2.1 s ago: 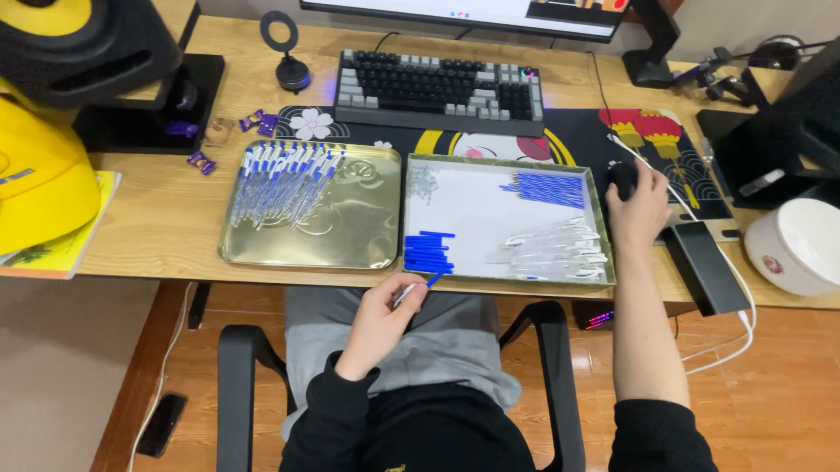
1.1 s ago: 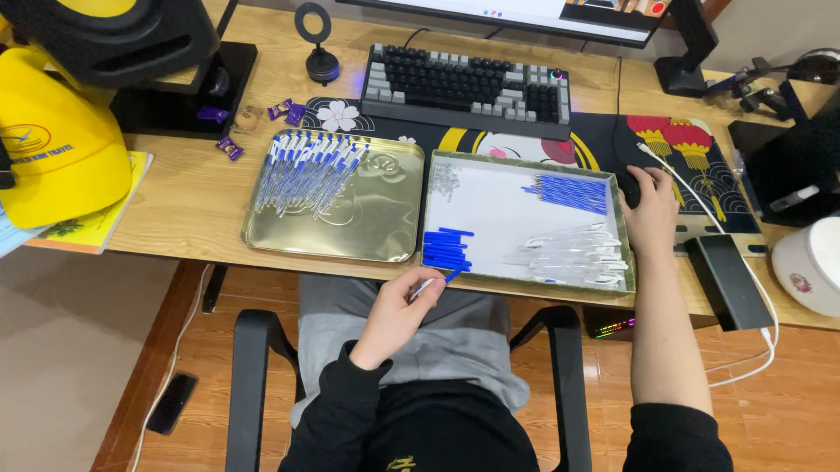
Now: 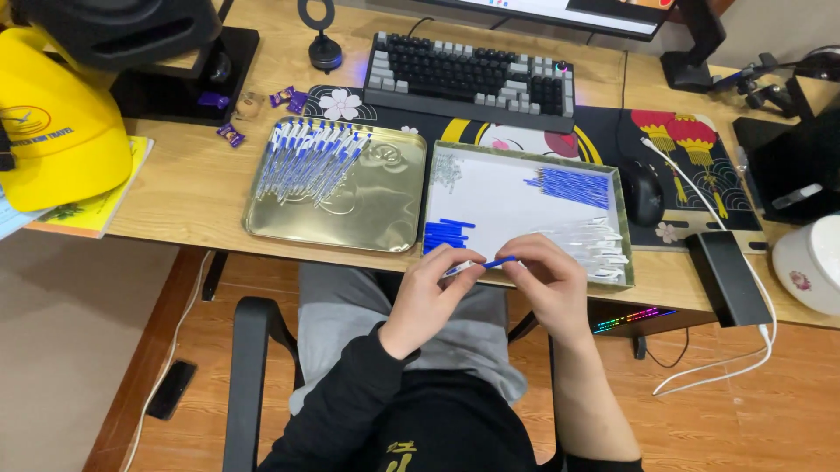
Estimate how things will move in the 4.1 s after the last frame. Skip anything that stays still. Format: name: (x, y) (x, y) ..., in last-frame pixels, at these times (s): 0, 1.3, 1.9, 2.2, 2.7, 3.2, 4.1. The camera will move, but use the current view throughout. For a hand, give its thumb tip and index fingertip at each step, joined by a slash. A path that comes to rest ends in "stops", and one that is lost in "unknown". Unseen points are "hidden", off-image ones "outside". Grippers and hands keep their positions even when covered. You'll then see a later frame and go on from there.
blue and white click pen: (459, 269) (454, 257) (450, 254) (447, 256) (449, 251) (466, 264) (432, 261)
left hand: (481, 269)/(485, 260) (473, 257)/(477, 245) (472, 253)/(473, 239) (468, 251)/(470, 243) (461, 252)/(466, 234) (471, 270)/(480, 256) (450, 261)/(448, 249)
right hand: (503, 262)/(500, 254) (489, 249)/(485, 246) (458, 268)/(469, 218) (450, 293)/(461, 219) (490, 258)/(492, 210) (520, 277)/(542, 180) (658, 156)/(670, 143)

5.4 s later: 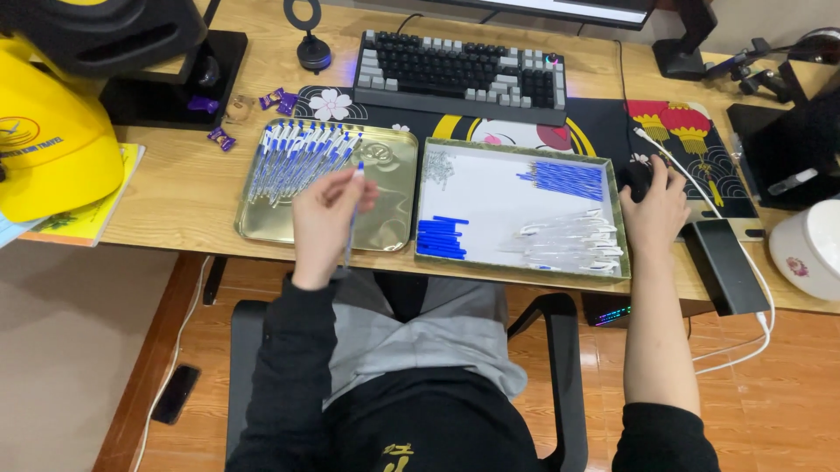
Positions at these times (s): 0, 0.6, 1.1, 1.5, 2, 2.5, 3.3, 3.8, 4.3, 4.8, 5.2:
black computer mouse: (637, 180) (639, 180) (651, 178) (644, 197) stops
blue and white click pen: (353, 216) (346, 195) (341, 181) (338, 172) stops
clear pen barrel with white clip: hidden hidden hidden hidden (548, 230) (548, 215) (414, 275) (412, 276) (422, 264) (409, 255) (413, 258)
left hand: (362, 178)/(361, 170) (370, 149)/(360, 139) (352, 150)/(351, 142) (391, 161)/(394, 156) (405, 234)/(409, 225) (430, 241)/(436, 232) (421, 258)/(417, 247) (426, 258)/(424, 248) (437, 263)/(432, 251) (424, 255)/(424, 237) (429, 252)/(432, 245)
right hand: (628, 192)/(655, 160) (625, 192)/(656, 162) (635, 186)/(663, 163) (564, 204)/(560, 202) (544, 234)/(541, 228) (539, 221)/(535, 214) (451, 200)/(440, 188) (445, 191)/(444, 189) (453, 182)/(448, 180) (468, 180)/(451, 167) (445, 258)/(423, 233)

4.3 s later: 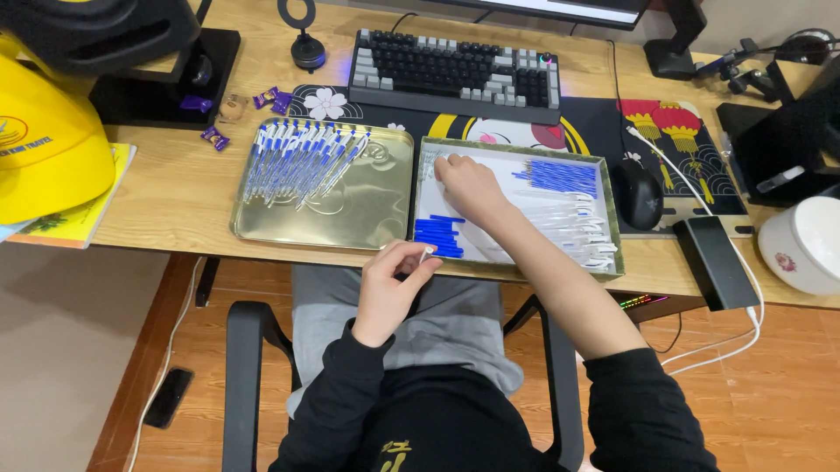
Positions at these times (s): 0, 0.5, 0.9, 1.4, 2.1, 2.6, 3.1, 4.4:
clear pen barrel with white clip: (421, 261) (408, 253) (413, 255) (416, 254) (420, 253) (437, 221) stops
left hand: (437, 260)/(432, 249) (423, 252)/(424, 234) (429, 250)/(432, 242) (429, 250)/(434, 243) (437, 254)/(431, 222) (428, 231)/(431, 220) stops
right hand: (450, 180)/(445, 178) (466, 177)/(450, 165) (445, 255)/(423, 230) (436, 250)/(432, 240) (442, 246)/(440, 237) (469, 225)/(468, 207) (544, 178)/(549, 176) (545, 172)/(542, 153)

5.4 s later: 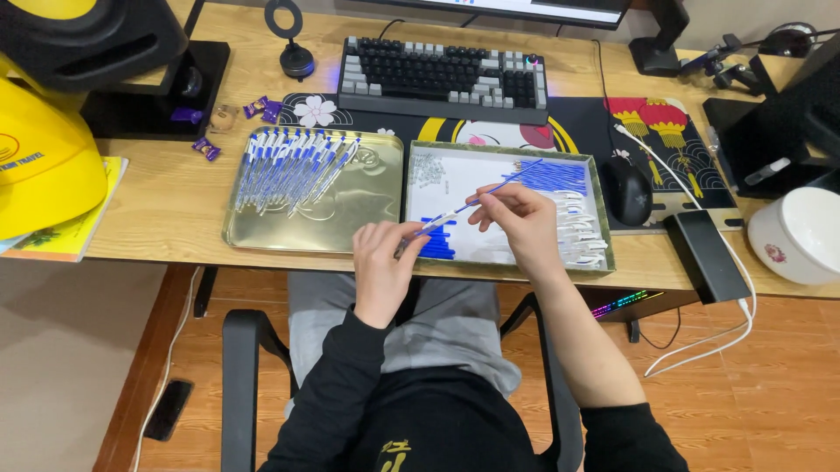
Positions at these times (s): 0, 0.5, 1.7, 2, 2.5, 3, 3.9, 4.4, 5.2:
clear pen barrel with white clip: (423, 231) (407, 227) (407, 234) (405, 233) (386, 228) (386, 228) (412, 238) (427, 242) (425, 240)
thin blue ink refill: (480, 198) (410, 225) hidden hidden hidden hidden hidden hidden hidden
blue pen plunger tube: hidden hidden hidden hidden hidden (432, 215) (499, 185) (484, 202) (471, 208)
left hand: (427, 240)/(423, 228) (416, 235)/(406, 227) (419, 241)/(409, 233) (416, 240)/(407, 232) (394, 235)/(384, 229) (395, 234)/(385, 227) (420, 244)/(412, 236) (430, 248)/(426, 238) (427, 246)/(427, 236)
right hand: (480, 197)/(477, 190) (481, 194)/(470, 193) (507, 343)/(502, 364) (482, 315)/(472, 337) (440, 220)/(438, 209) (437, 219)/(433, 214) (508, 177)/(504, 155) (490, 193)/(495, 174) (468, 202)/(480, 191)

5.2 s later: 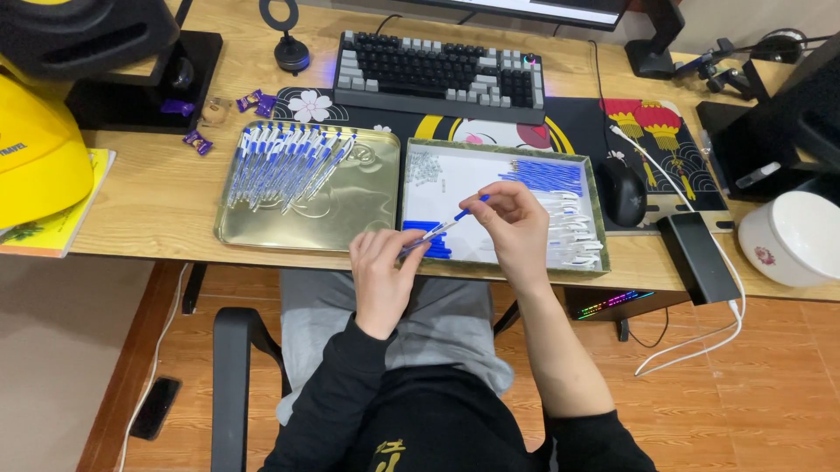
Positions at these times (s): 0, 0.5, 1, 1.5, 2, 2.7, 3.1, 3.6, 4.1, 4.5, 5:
black computer mouse: (621, 193) (621, 193) (621, 193) (621, 193) (621, 193) (621, 193) (621, 193) (621, 193) (615, 173) (631, 171) (633, 171)
clear pen barrel with white clip: (423, 239) (421, 240) (420, 241) (420, 234) (417, 226) (410, 219) (418, 217) (414, 219) (404, 207) (394, 227) (386, 227)
blue pen plunger tube: (471, 207) (468, 211) (462, 213) (454, 208) (449, 208) (440, 213) (451, 202) (447, 203) (409, 181) (377, 182) (362, 184)
left hand: (425, 245)/(425, 234) (422, 245)/(423, 237) (424, 246)/(423, 238) (417, 242)/(417, 233) (417, 237)/(415, 228) (401, 226)/(406, 210) (414, 224)/(418, 209) (405, 227)/(409, 212) (402, 223)/(397, 179) (408, 234)/(368, 173) (392, 225)/(346, 171)
right hand: (468, 201)/(479, 191) (463, 207)/(475, 199) (457, 209)/(466, 196) (465, 211)/(458, 192) (459, 222)/(450, 197) (446, 246)/(445, 204) (448, 252)/(434, 276) (558, 193)/(540, 219) (603, 179)/(631, 153) (625, 176)/(643, 161) (623, 179)/(639, 162)

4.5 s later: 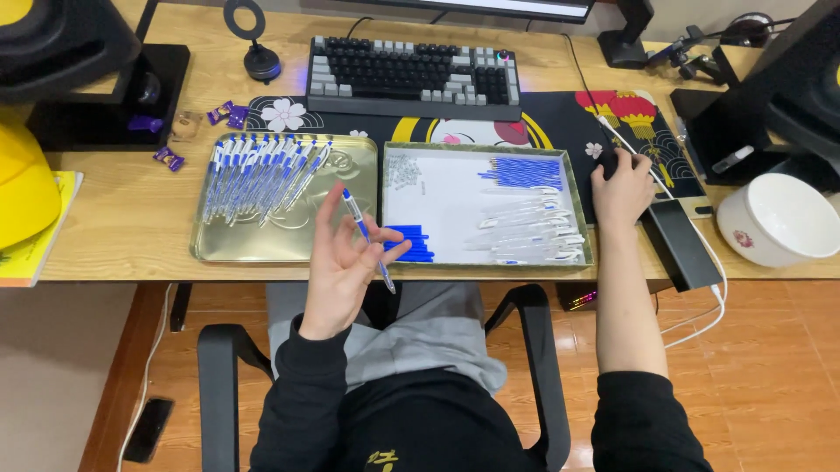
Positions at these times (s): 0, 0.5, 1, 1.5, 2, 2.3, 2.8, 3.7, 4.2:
black computer mouse: (606, 165) (607, 165) (606, 166) (604, 168) (603, 185) stops
clear pen barrel with white clip: (367, 239) (359, 238) (357, 231) (372, 227) (401, 229) (422, 227) (413, 225) (413, 229) (419, 231)
blue pen plunger tube: (346, 194) (332, 197) (332, 197) (380, 194) (437, 211) (465, 211) (452, 213) (456, 216) (461, 220)
left hand: (382, 245)/(337, 185) (365, 237)/(315, 185) (368, 236)/(338, 194) (380, 236)/(364, 223) (398, 238)/(391, 233) (424, 232)/(412, 229) (414, 231)/(406, 227) (411, 232)/(409, 216) (411, 237)/(416, 223)
right hand: (601, 169)/(618, 154) (599, 172)/(614, 154) (598, 170)/(612, 155) (595, 169)/(609, 155) (626, 160)/(631, 145) (492, 234)/(479, 209) (466, 244)/(459, 209) (454, 260)/(471, 206) (446, 260)/(471, 207)

